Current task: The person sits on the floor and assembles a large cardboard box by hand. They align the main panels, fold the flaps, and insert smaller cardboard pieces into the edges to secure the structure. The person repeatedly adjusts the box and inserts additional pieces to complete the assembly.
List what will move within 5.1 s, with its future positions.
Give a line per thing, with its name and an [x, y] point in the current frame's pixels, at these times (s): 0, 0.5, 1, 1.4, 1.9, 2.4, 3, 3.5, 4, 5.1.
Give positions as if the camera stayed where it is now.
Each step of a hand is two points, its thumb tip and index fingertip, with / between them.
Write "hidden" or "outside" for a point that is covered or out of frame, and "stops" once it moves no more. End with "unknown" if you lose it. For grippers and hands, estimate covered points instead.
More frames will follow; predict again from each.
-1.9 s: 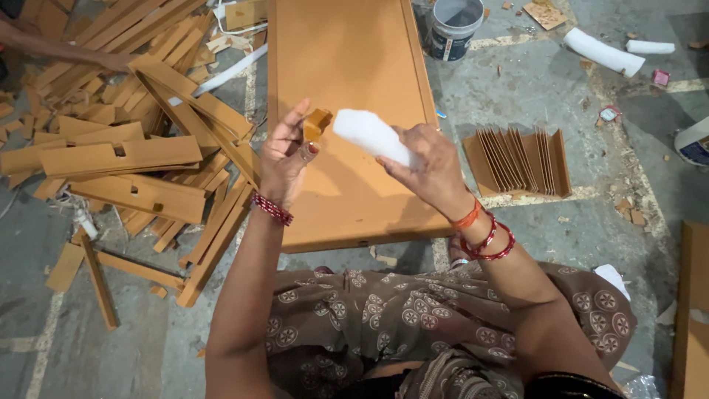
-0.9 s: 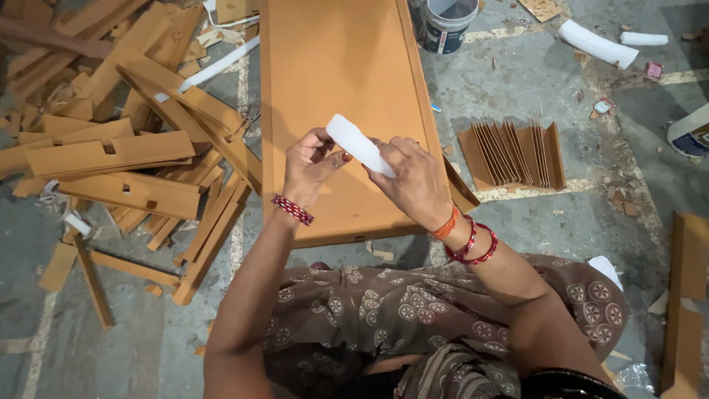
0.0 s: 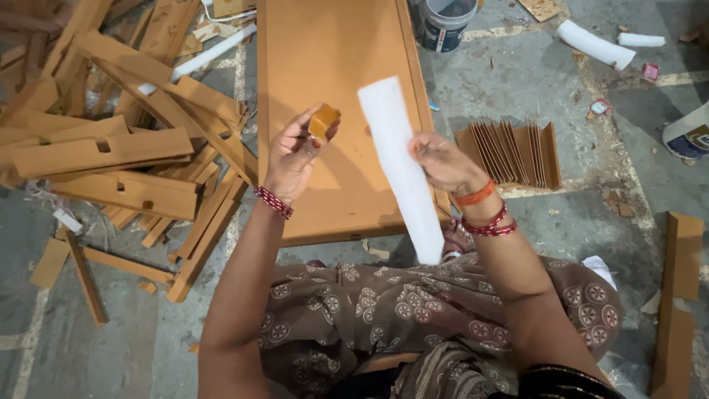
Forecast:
white foam strip: [403, 168] [399, 187] [389, 189] [387, 192] [404, 165] [388, 181] [392, 193] [391, 193] [391, 191] [372, 165]
small folded cardboard piece: [323, 121] [340, 146] [347, 138] [350, 139] [322, 124] [334, 132] [347, 140] [348, 143] [349, 144] [340, 132]
left hand: [320, 140]/[322, 107] [346, 156]/[347, 127] [354, 158]/[351, 131] [351, 160]/[350, 132] [326, 147]/[320, 112] [337, 155]/[330, 119] [350, 158]/[350, 132] [353, 161]/[352, 133] [354, 163]/[352, 135] [344, 149]/[338, 119]
right hand: [408, 148]/[403, 150] [384, 160]/[361, 181] [379, 168]/[368, 174] [381, 159]/[366, 166] [407, 132]/[398, 128] [386, 155]/[382, 158] [380, 165]/[374, 186] [382, 162]/[377, 187] [382, 166]/[378, 186] [369, 160]/[389, 142]

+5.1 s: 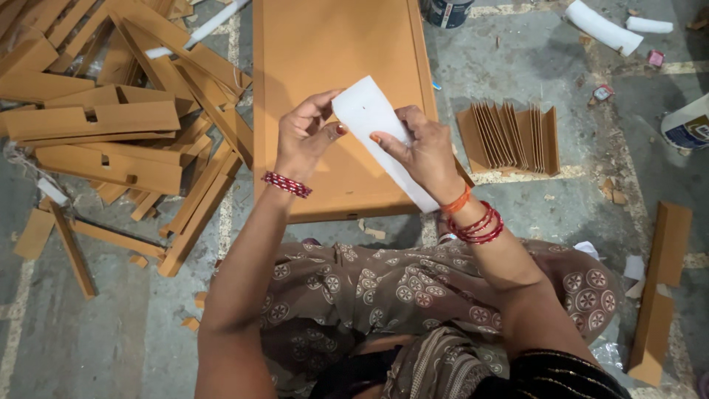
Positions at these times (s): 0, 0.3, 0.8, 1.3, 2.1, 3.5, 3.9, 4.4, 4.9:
white foam strip: [383, 140] [388, 128] [509, 129] [515, 219] stops
small folded cardboard piece: [343, 106] [341, 103] [329, 100] [328, 94] [362, 123] [364, 126] [348, 110] [343, 159] hidden
left hand: [347, 125]/[342, 92] [351, 121]/[345, 92] [329, 117]/[327, 91] [336, 114]/[327, 90] [361, 139]/[360, 119] [360, 138]/[359, 121] [341, 122]/[341, 107] [337, 160]/[339, 159] [343, 212]/[345, 216]
right hand: [374, 137]/[396, 118] [379, 123]/[406, 108] [509, 119]/[523, 119] [521, 157]/[536, 149] [367, 148]/[374, 117] [365, 148]/[371, 125] [383, 123]/[390, 92] [381, 117]/[386, 96] [374, 123]/[372, 109]

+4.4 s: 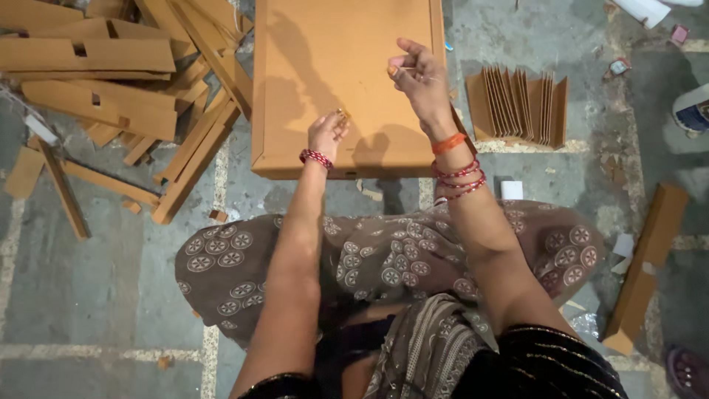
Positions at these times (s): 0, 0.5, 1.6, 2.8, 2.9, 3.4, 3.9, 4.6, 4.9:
left hand: [337, 114]/[339, 114] [338, 172]/[340, 176] [347, 161]/[353, 163] [351, 158]/[354, 158] [351, 158]/[356, 157] [345, 146]/[348, 141] [344, 149]/[344, 149] [347, 158]/[331, 152] [345, 150]/[326, 150]
right hand: [392, 70]/[400, 46] [383, 76]/[382, 60] [381, 99]/[381, 90] [375, 121]/[377, 114] [375, 123]/[377, 115] [376, 127]/[379, 122] [374, 150]/[370, 136] [372, 150]/[365, 146] [374, 158]/[367, 146]

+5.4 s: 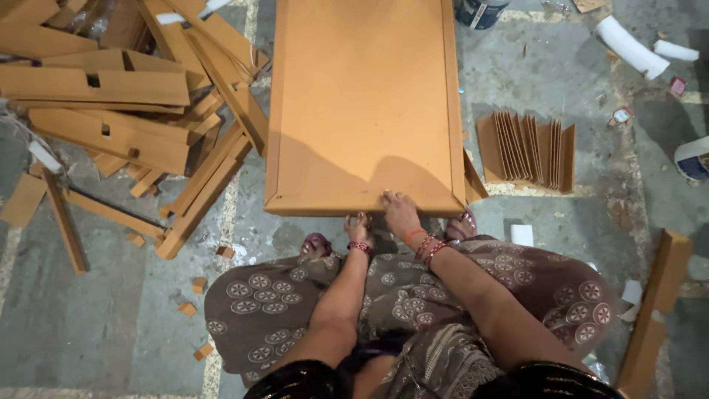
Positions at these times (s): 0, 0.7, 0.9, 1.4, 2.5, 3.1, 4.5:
notched cardboard edge strips: [93, 88] [93, 88] [93, 88] [93, 88] [93, 88] [88, 59] [687, 34]
left hand: [366, 197]/[339, 197] [361, 213]/[348, 209] [362, 207]/[342, 207] [369, 197]/[358, 199] [276, 154]/[261, 154] [164, 88]/[166, 99] [485, 127]/[486, 136]
right hand: [388, 216]/[382, 198] [384, 216]/[383, 201] [385, 213]/[382, 200] [386, 218]/[381, 201] [368, 168]/[371, 136] [375, 176]/[365, 147] [381, 191]/[373, 175]

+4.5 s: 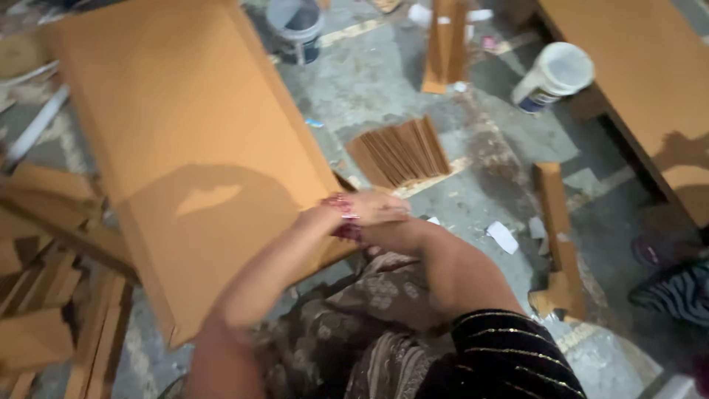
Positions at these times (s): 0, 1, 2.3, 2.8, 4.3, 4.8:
notched cardboard edge strips: [22, 344] outside [183, 151] [504, 74] stops
left hand: [373, 166]/[378, 173] [60, 272]/outside [229, 230]/[200, 212] [370, 207]/[371, 190] [138, 335]/[131, 335] [237, 249]/[229, 248]
right hand: [304, 256]/[290, 241] [317, 251]/[291, 212] [310, 262]/[284, 238] [320, 266]/[302, 249] [288, 273]/[277, 260] [303, 289]/[306, 297]

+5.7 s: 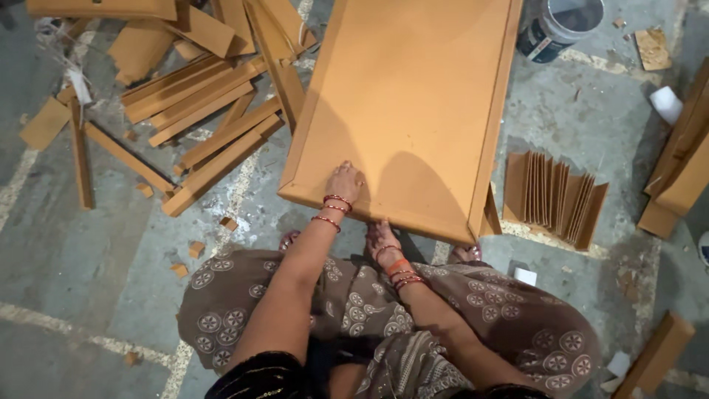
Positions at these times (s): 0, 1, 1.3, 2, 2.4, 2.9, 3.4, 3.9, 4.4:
left hand: [360, 180]/[355, 169] [356, 191]/[351, 169] [356, 185]/[353, 170] [357, 188]/[353, 172] [356, 188]/[353, 173] [365, 182]/[361, 165] [365, 182]/[360, 165] [306, 157]/[282, 149] [301, 177]/[285, 169]

